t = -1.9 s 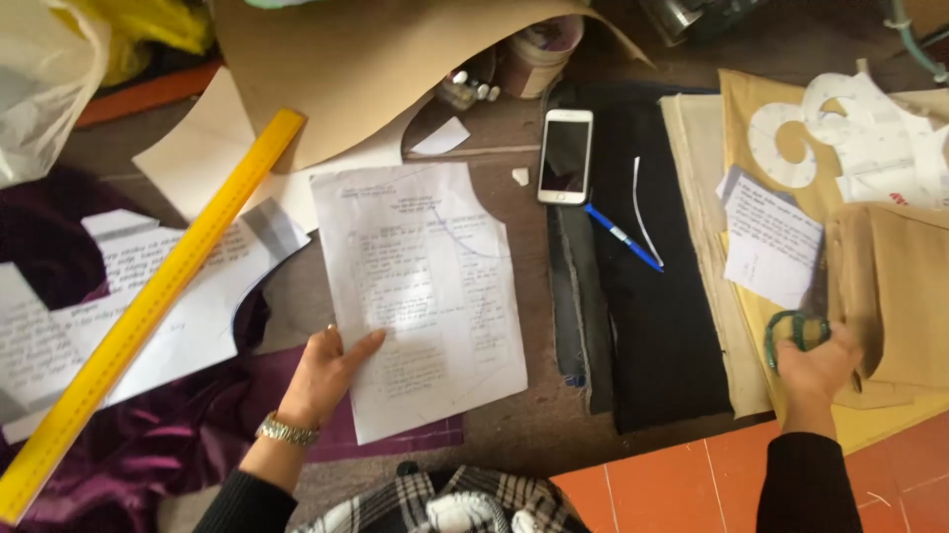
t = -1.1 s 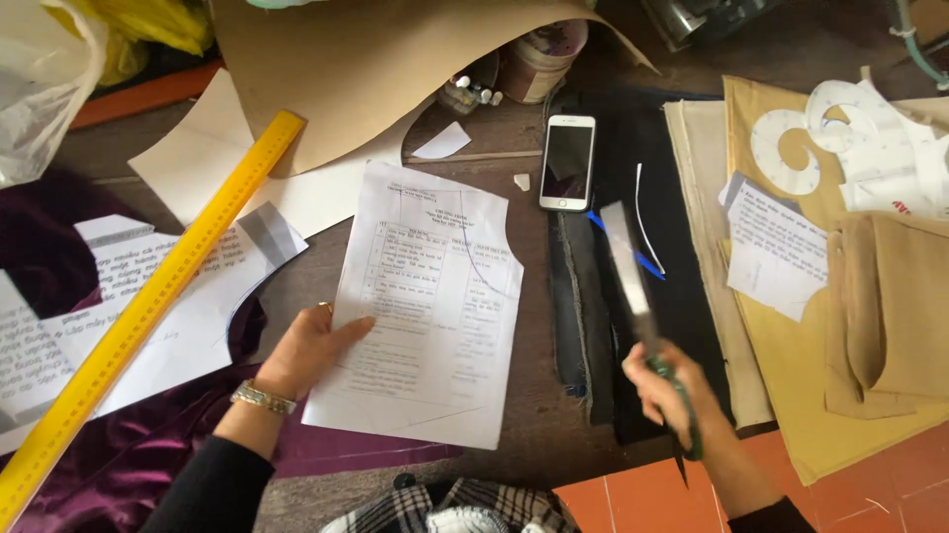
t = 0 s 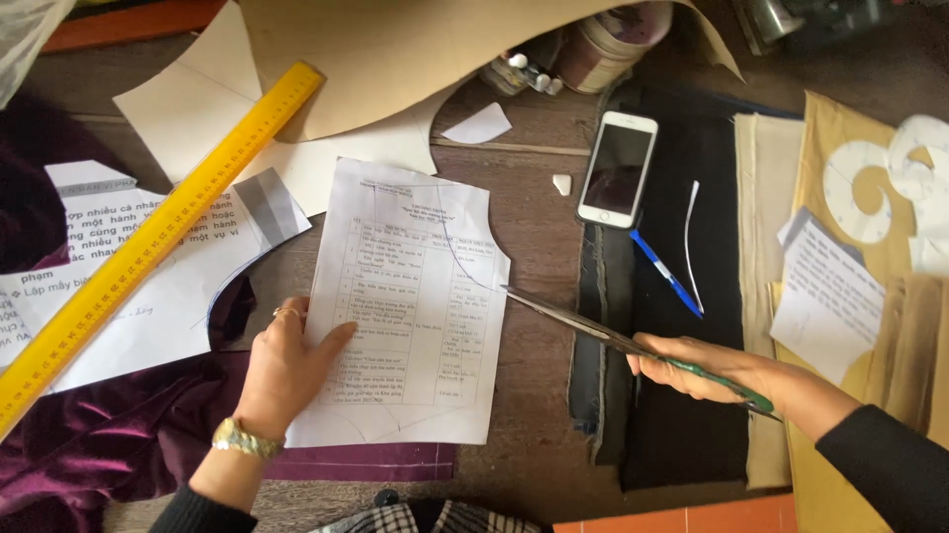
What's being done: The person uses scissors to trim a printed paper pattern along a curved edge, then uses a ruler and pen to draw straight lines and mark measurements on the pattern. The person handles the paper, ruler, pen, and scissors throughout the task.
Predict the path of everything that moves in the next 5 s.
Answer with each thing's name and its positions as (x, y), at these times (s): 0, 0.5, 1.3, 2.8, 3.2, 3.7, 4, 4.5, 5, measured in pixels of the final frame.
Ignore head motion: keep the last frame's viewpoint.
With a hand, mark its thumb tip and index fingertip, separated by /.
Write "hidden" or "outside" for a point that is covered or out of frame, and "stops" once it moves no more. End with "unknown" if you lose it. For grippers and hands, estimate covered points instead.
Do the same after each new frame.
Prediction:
green-handled scissors: (626, 345) (618, 324) (612, 317) stops
left hand: (353, 324)/(316, 315) (432, 287)/(436, 253) (437, 299)/(442, 252) stops
right hand: (638, 355)/(613, 337) (630, 343)/(637, 356) (627, 331)/(623, 353) (621, 338)/(631, 350) stops

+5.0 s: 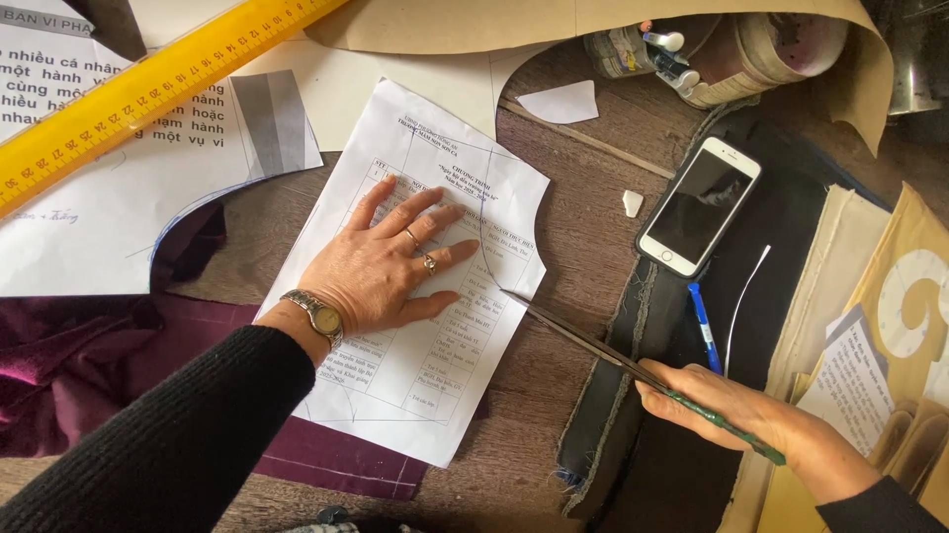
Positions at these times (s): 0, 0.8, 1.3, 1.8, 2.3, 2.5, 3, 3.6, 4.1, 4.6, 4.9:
right hand: (637, 399)/(655, 414) (645, 396)/(620, 387) (648, 402)/(627, 413) (656, 401)/(640, 411) (641, 394)/(636, 409) (639, 397)/(652, 412) (632, 396)/(650, 409) (631, 396)/(650, 407) (631, 395)/(648, 405) (633, 396)/(647, 405) (643, 400)/(645, 407)

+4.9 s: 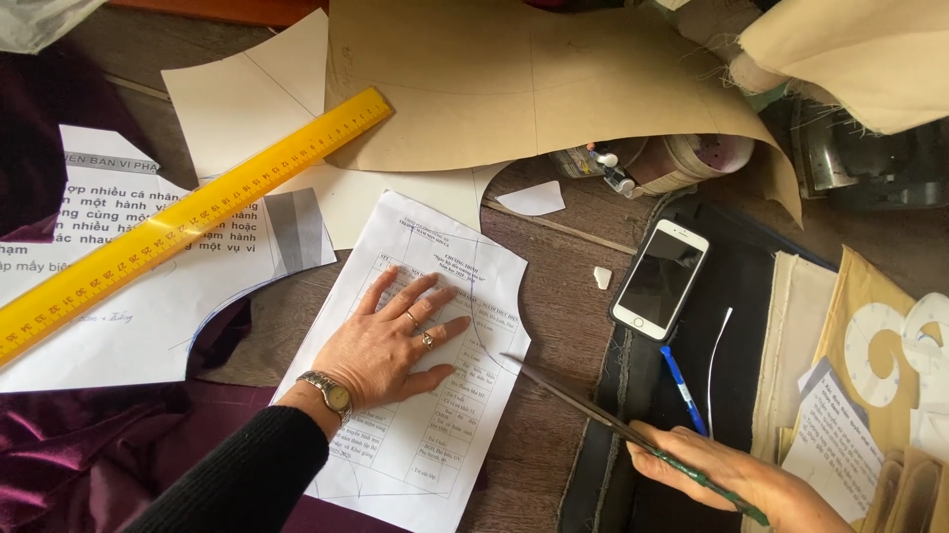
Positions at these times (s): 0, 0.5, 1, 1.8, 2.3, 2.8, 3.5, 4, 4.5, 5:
green-handled scissors: (629, 434) (639, 432) (625, 395) stops
white paper pattern with printed table: (412, 360) (410, 362) (400, 365) (408, 362) (406, 379) (414, 337) stops
long yellow ruler: (168, 235) (168, 235) (168, 235) (168, 235) (168, 235) (76, 290) (217, 346) (257, 404) (266, 408) (263, 399)
blue ballpoint pen: (682, 388) (682, 388) (682, 388) (676, 376) (668, 373) (742, 426) (675, 399) stops
left hand: (451, 373)/(467, 322) (452, 371)/(467, 319) (358, 334)/(320, 288) (337, 354)/(315, 320) (340, 347)/(327, 313) (292, 203)/(279, 168) (242, 329)/(252, 314) (325, 389)/(311, 371) (338, 386)/(320, 373) (336, 378)/(319, 365)
right hand: (631, 462)/(635, 469) (620, 447)/(645, 462) (608, 448)/(643, 417) (669, 411)/(688, 393) (672, 399)/(680, 389) (759, 433)/(741, 416) (703, 416)/(680, 391) (689, 403)/(678, 391) stops

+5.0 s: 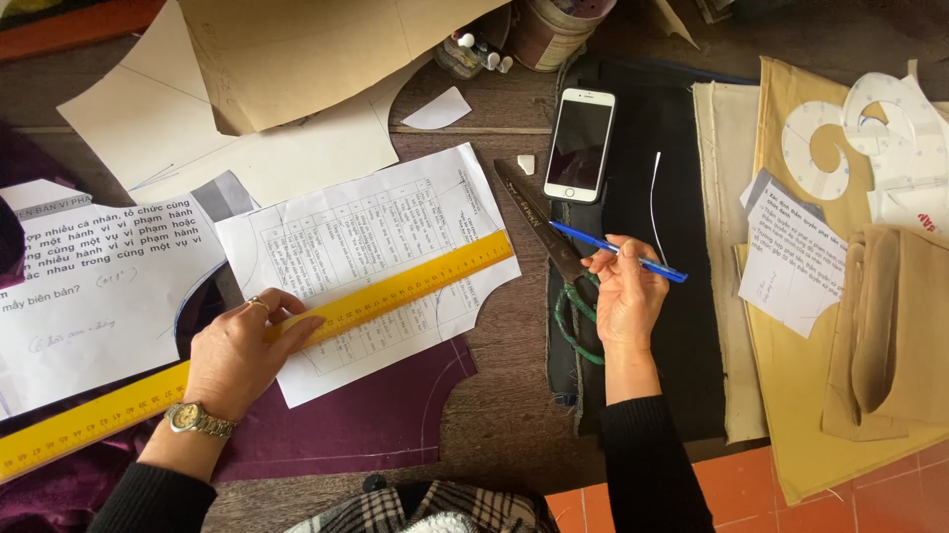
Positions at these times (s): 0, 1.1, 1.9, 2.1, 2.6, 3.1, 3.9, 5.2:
long yellow ruler: (252, 354) (252, 343) (256, 345) (261, 341) (263, 339) (263, 340) (263, 341) (279, 356)
blue ballpoint pen: (618, 252) (618, 247) (578, 276) (532, 296) (494, 296) (488, 294) (489, 293) (499, 302)
right hand: (626, 245)/(612, 238) (630, 244)/(614, 231) (554, 268)/(560, 262) (511, 286)/(512, 283) (468, 298)/(464, 291) (463, 298)/(457, 290) (462, 298)/(458, 290) (473, 299)/(468, 299)

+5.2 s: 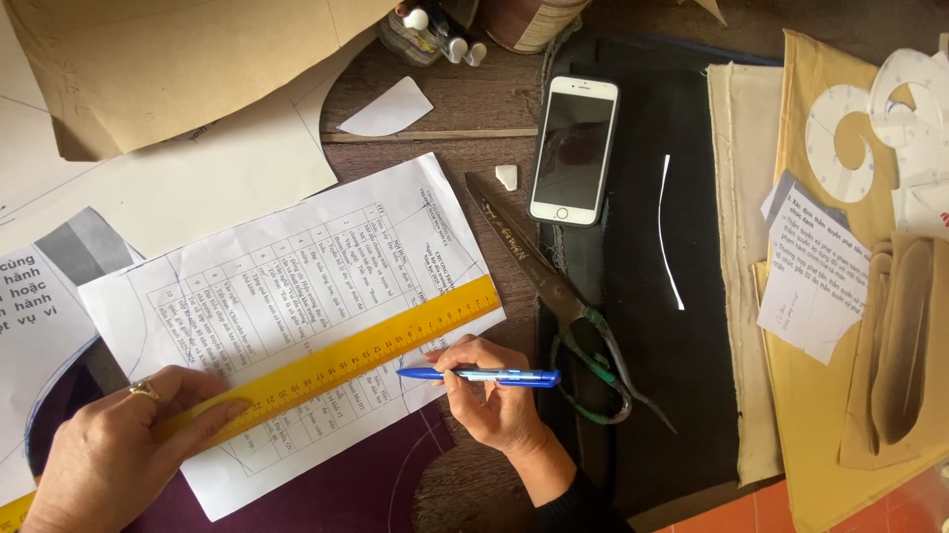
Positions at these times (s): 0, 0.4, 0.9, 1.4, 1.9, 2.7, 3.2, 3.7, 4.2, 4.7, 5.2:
long yellow ruler: (208, 425) (207, 425) (204, 426) (159, 453) (155, 456) (150, 444) (75, 329) (87, 320) (95, 322) (100, 323) (103, 332)
blue ballpoint pen: (479, 376) (479, 376) (480, 376) (480, 377) (474, 380) (476, 379) (473, 378) (475, 376) (475, 375) (496, 331) (465, 280)
left hand: (230, 412)/(209, 402) (233, 409)/(210, 407) (233, 412)/(209, 408) (240, 411)/(212, 399) (243, 406)/(214, 402) (223, 402)/(200, 398) (169, 311)/(122, 301) (178, 298)/(146, 300) (185, 302)/(154, 312) stops
right hand: (444, 376)/(438, 371) (445, 376)/(439, 371) (444, 377)/(440, 369) (440, 377)/(433, 367) (436, 382)/(430, 367) (442, 378)/(434, 373) (443, 379)/(431, 374) (445, 376)/(434, 370) (444, 375)/(432, 369) (464, 325)/(450, 324) (420, 279)/(416, 265)

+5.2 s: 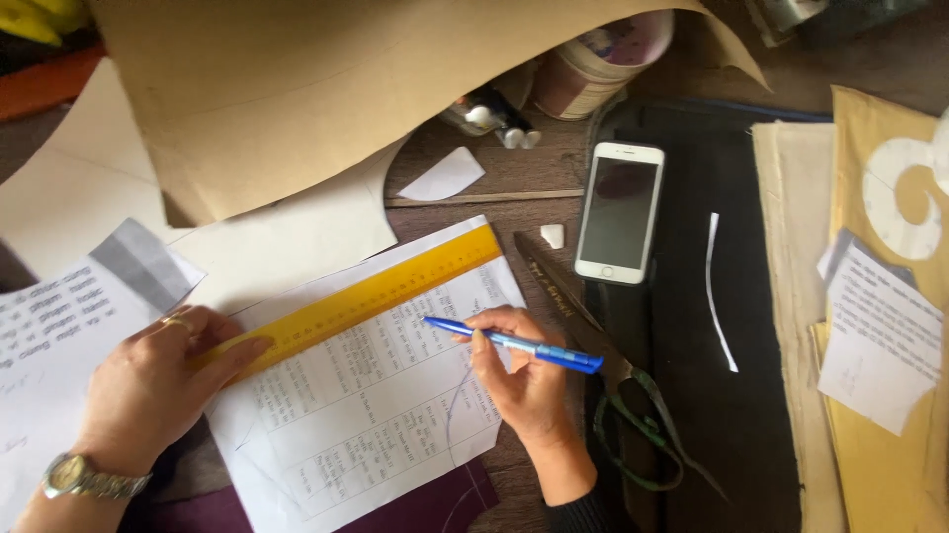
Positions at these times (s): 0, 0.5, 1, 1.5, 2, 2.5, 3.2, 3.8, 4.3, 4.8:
white paper pattern with printed table: (371, 385) (371, 385) (371, 385) (371, 385) (371, 385) (371, 385) (388, 359) (372, 387) (389, 397) (389, 397)
long yellow ruler: (185, 375) (175, 384) (172, 388) (162, 382) (207, 301) (430, 350) (615, 277) (356, 355) (262, 493) (189, 478)
blue ballpoint pen: (513, 342) (469, 316) (468, 317) (502, 309) (404, 453) (443, 526) (676, 420) (537, 421) (416, 445) (481, 388)
left hand: (259, 347)/(228, 354) (267, 344)/(236, 346) (266, 342)/(236, 344) (251, 336)/(222, 340) (171, 274)/(175, 293) (388, 350)/(394, 373) (330, 308)/(300, 281) (265, 428)/(287, 405) outside/(271, 507) (267, 467)/(258, 419)
right hand: (470, 340)/(466, 325) (424, 320)/(421, 310) (427, 320)/(423, 309) (465, 303)/(455, 300) (330, 485)/(338, 410) (380, 490)/(388, 479) (597, 424)/(641, 344) (487, 439)/(477, 386) (394, 469)/(364, 449) (434, 401)/(437, 360)

